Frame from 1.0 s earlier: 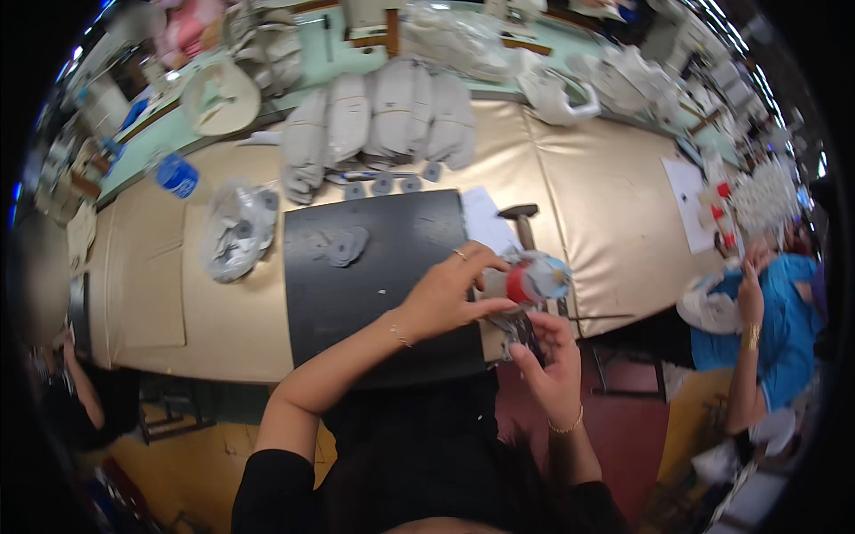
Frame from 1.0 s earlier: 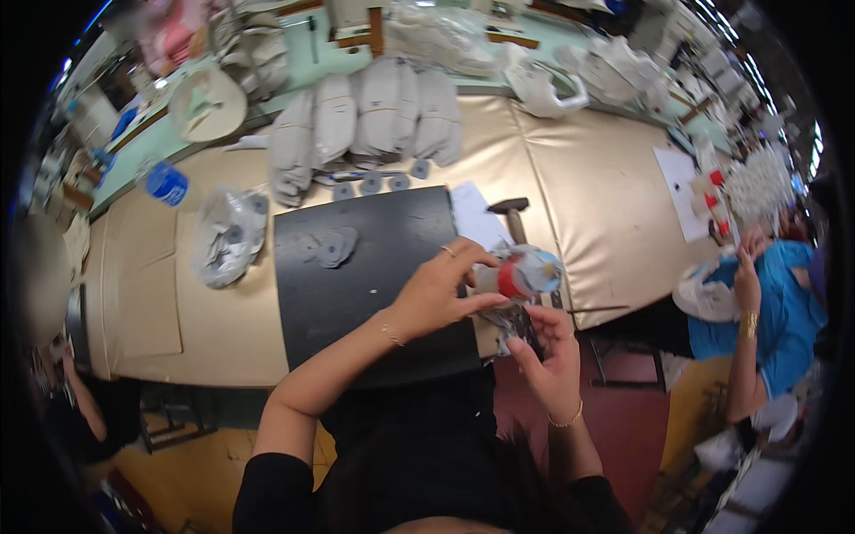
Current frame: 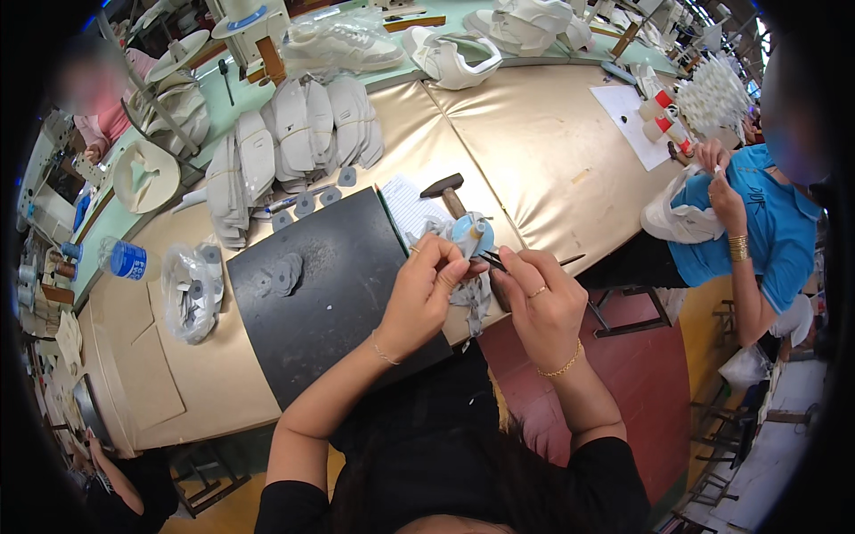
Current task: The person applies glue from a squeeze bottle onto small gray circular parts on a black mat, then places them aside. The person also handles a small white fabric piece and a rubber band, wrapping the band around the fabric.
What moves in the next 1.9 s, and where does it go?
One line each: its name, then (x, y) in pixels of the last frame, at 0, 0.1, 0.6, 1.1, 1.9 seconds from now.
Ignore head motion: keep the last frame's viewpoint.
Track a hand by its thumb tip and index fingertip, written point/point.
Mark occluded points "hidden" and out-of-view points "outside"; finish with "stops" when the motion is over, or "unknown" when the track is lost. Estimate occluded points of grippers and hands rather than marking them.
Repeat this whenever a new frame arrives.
black thread snips: (493, 260) (493, 256) (502, 253) (512, 251) hidden
left hand: (462, 259)/(461, 267) (463, 262)/(461, 268) (472, 255)/(467, 261) (479, 251)/(450, 232) (485, 256)/(476, 260)
right hand: (507, 272)/(507, 250) (509, 265)/(507, 243) (518, 255)/(500, 227) (518, 261)/(521, 237) (515, 260)/(508, 237)

